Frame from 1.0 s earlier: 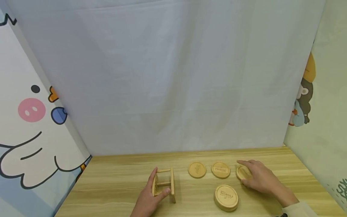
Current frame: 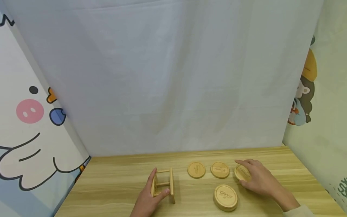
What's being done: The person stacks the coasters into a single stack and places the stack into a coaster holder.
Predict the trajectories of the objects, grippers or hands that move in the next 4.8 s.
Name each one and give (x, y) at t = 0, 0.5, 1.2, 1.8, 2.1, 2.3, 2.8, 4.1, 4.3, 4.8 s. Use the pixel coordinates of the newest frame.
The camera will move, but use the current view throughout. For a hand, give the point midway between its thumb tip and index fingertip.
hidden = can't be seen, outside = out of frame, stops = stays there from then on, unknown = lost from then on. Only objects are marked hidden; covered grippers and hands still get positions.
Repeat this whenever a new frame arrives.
round wooden coaster: (244, 173) (242, 174) (241, 175) (239, 176) (238, 177) (238, 178) (238, 181) (236, 187) (235, 188) (234, 189)
right hand: (231, 168) (230, 168) (228, 168) (227, 170) (226, 171) (225, 172) (226, 174) (223, 180) (222, 180) (221, 183)

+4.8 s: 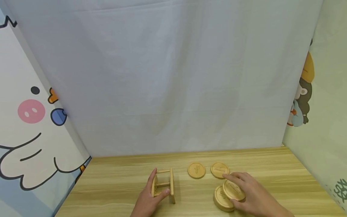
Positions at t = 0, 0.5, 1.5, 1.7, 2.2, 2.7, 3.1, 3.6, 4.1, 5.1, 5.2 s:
round wooden coaster: (234, 189) (230, 193) (228, 196) stops
right hand: (222, 183) (217, 185) (214, 188) (214, 188) (214, 188) (213, 190) (213, 191) (213, 186) (212, 178) (214, 169) (214, 168)

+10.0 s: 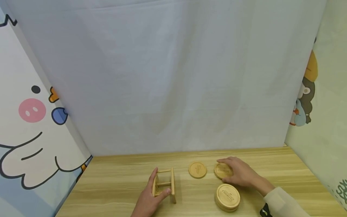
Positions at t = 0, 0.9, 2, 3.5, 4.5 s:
round wooden coaster: (223, 171) (227, 172) (229, 172) (228, 180) (230, 187)
right hand: (214, 167) (217, 168) (219, 167) (218, 175) (219, 182)

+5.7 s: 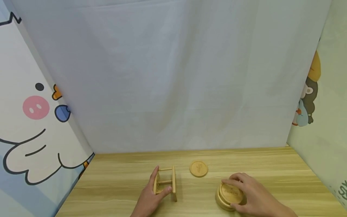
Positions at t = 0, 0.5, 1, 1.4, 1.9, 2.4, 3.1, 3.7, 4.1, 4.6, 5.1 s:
right hand: (221, 187) (221, 188) (220, 188) (219, 189) (218, 189) (217, 189) (216, 188) (210, 181) (207, 176) (201, 171) (198, 167)

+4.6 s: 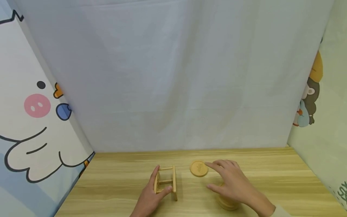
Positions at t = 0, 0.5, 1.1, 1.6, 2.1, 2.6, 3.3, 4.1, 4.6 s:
right hand: (202, 170) (199, 167) (196, 164) (195, 163) (193, 164) (192, 165) (192, 166) stops

